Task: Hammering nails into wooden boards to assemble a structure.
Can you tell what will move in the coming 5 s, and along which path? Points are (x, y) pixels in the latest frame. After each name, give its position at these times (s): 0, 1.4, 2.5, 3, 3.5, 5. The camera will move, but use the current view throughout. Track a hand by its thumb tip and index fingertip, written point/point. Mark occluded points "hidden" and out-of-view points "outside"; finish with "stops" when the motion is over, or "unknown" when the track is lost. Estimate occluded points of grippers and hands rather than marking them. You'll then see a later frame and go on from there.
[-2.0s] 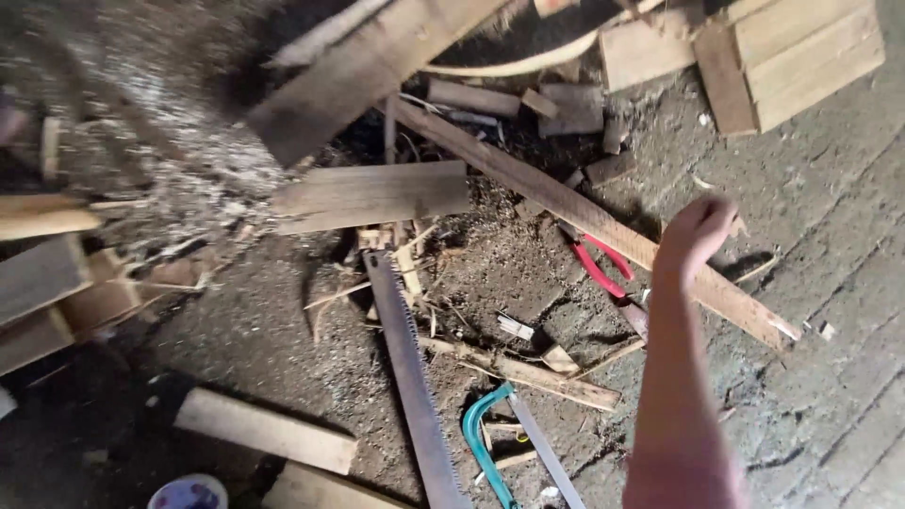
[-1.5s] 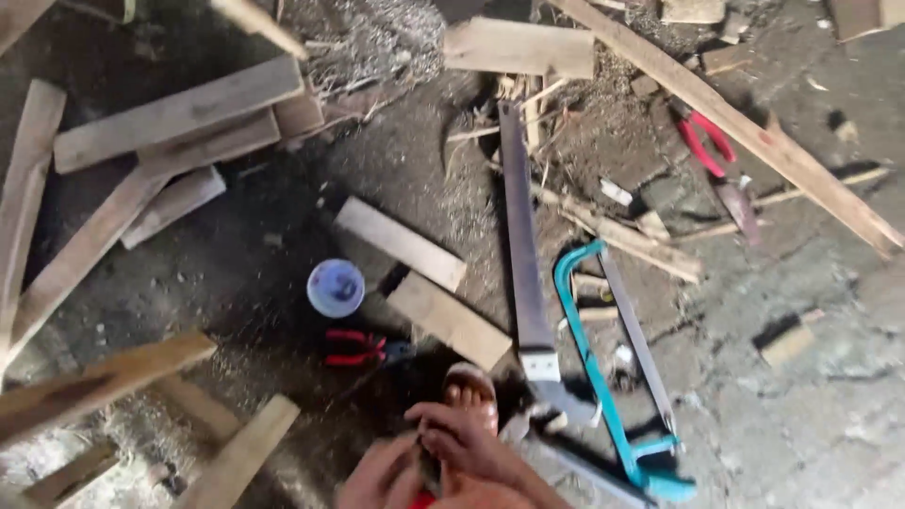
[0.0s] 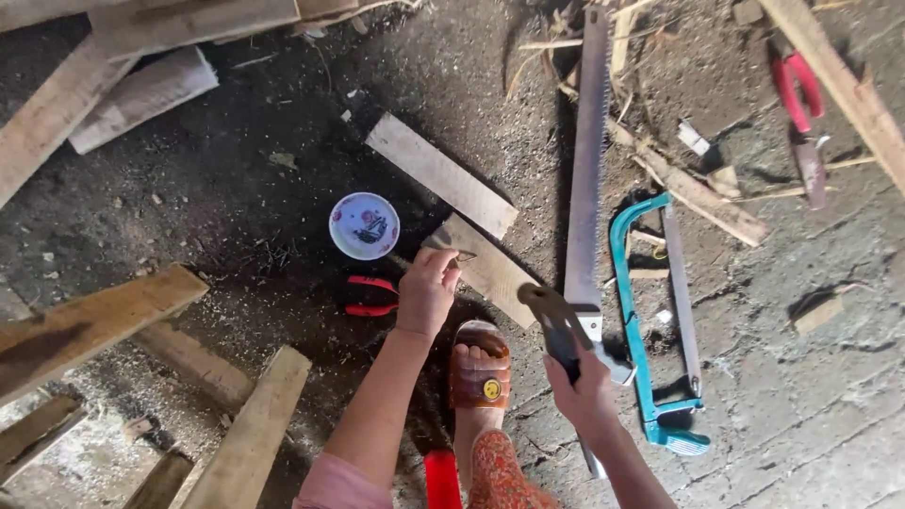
claw hammer: (566, 353) (501, 316) (499, 299) (530, 303) (548, 315) (551, 322)
left hand: (453, 266)/(455, 252) (455, 264)/(453, 263) (448, 261)/(442, 258) (451, 263)/(443, 254) (456, 255)/(450, 253) (468, 254)/(462, 252)
right hand: (549, 362)/(551, 356) (482, 320)/(499, 294) (488, 314)/(493, 289) (498, 316)/(508, 296) (530, 325)/(545, 305) (527, 329)/(547, 303)

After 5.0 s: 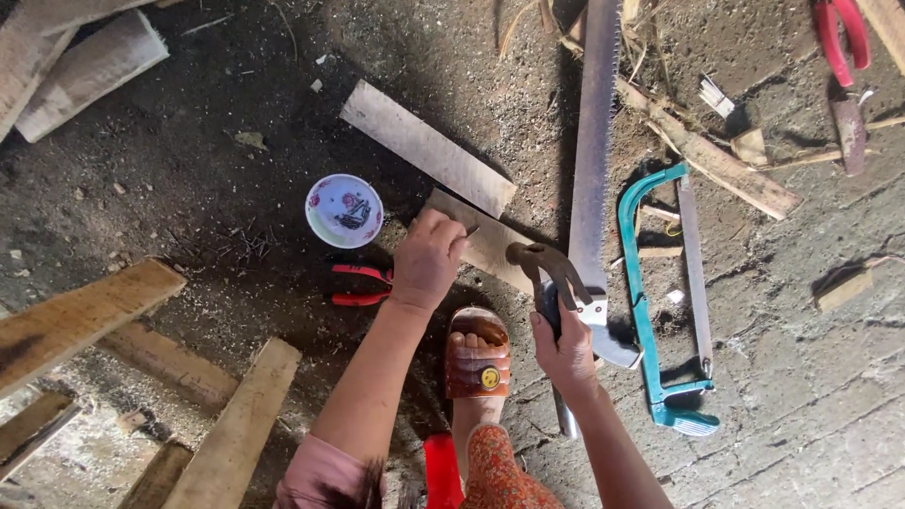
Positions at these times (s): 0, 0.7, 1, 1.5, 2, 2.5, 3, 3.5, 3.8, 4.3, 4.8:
claw hammer: (554, 314) (541, 297) (533, 284) (514, 274) (543, 280) (534, 285) stops
left hand: (465, 238)/(459, 237) (462, 227)/(457, 228) (470, 235)/(462, 236) (466, 230)/(461, 233) (463, 231)/(458, 233) (467, 233)/(457, 234) (464, 233)/(454, 236) (472, 227)/(462, 237) (469, 225)/(461, 235) (474, 225)/(465, 245) (478, 226)/(473, 216)
right hand: (529, 319)/(550, 290) (519, 307)/(534, 277) (510, 302)/(525, 272) (496, 288)/(511, 261) (510, 290)/(533, 257) (510, 298)/(528, 265) (517, 300)/(531, 276) (522, 304)/(538, 280) (504, 295)/(524, 264) (504, 293)/(524, 263) (513, 300)/(535, 270)

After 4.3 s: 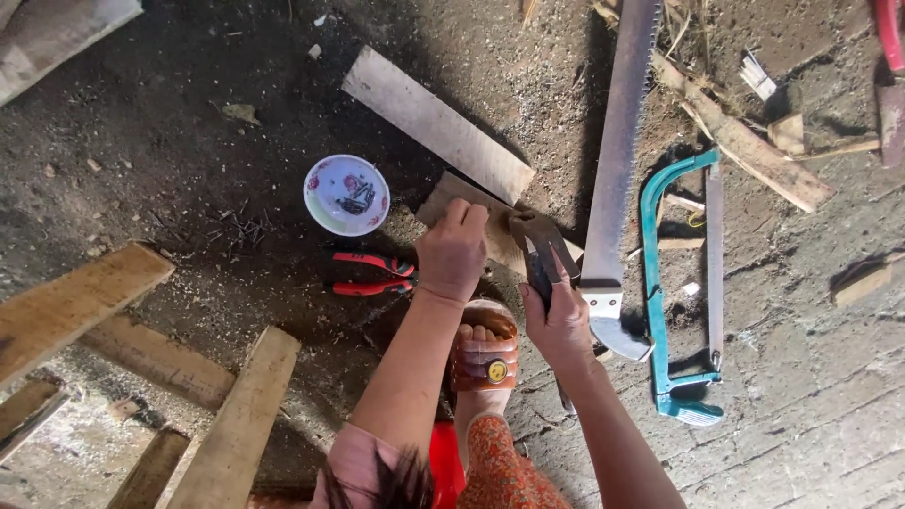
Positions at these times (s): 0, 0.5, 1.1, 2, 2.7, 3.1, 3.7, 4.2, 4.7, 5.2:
claw hammer: (543, 280) (545, 282) (546, 278) (570, 302) (579, 300) (573, 301) (557, 295) (567, 287) (568, 308) (575, 307)
metal nail: hidden hidden (460, 212) (515, 246) (512, 242) (512, 240) (512, 240) (513, 240) hidden hidden
left hand: (486, 212)/(476, 233) (491, 212)/(486, 203) (464, 217)/(464, 217) (510, 250)/(503, 251) (507, 244)/(495, 247) (508, 246)/(497, 248) (509, 246)/(502, 248) (504, 249)/(496, 250) (510, 242)/(500, 248) (523, 245)/(508, 247)
right hand: (518, 286)/(540, 254) (524, 291)/(548, 259) (521, 291)/(546, 253) (544, 312)/(569, 279) (554, 313)/(576, 281) (543, 316)/(562, 293) (537, 313)/(549, 297) (541, 307)/(559, 280) (546, 320)/(560, 298) (558, 318)/(588, 280)

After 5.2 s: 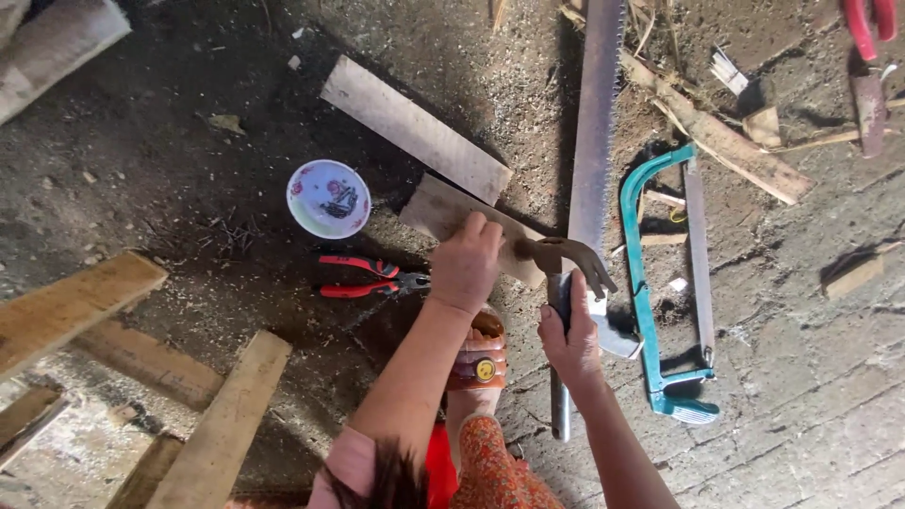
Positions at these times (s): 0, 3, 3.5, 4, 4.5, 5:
claw hammer: (561, 301) hidden outside outside outside outside
left hand: (507, 241)/(492, 243) outside outside outside outside outside

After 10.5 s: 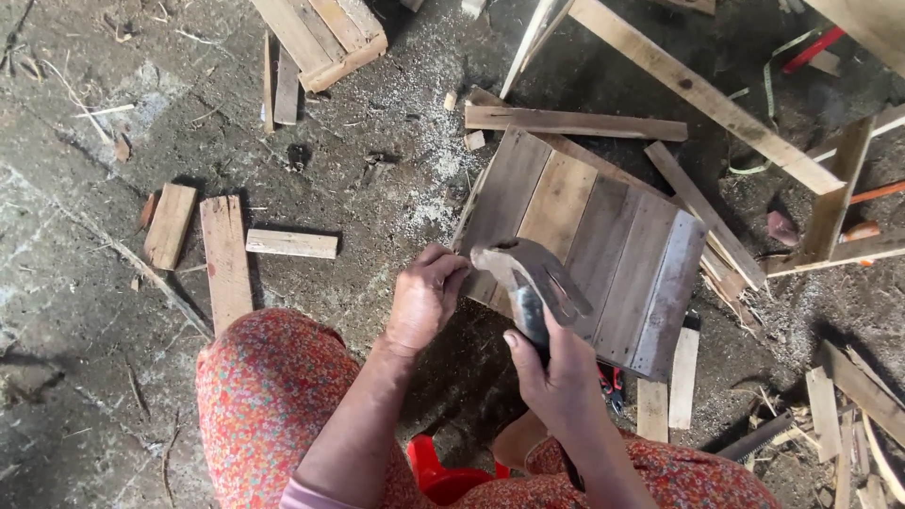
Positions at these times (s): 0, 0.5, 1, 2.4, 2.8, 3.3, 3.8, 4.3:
claw hammer: (534, 322) (514, 314) (520, 317) (539, 310) (519, 316) (541, 324) (535, 315) (516, 321)
left hand: (471, 273)/(472, 266) (473, 274)/(473, 269) (464, 273)/(470, 272) (442, 301)/(462, 258) (468, 304)/(477, 257) (468, 293)/(464, 245) (475, 299)/(482, 256) (469, 302)/(477, 258)
right hand: (506, 337)/(528, 294) (501, 330)/(516, 289) (503, 335)/(520, 293) (521, 326)/(540, 292) (503, 335)/(526, 285) (518, 342)/(523, 344) (515, 335)/(535, 296) (502, 342)/(519, 287)

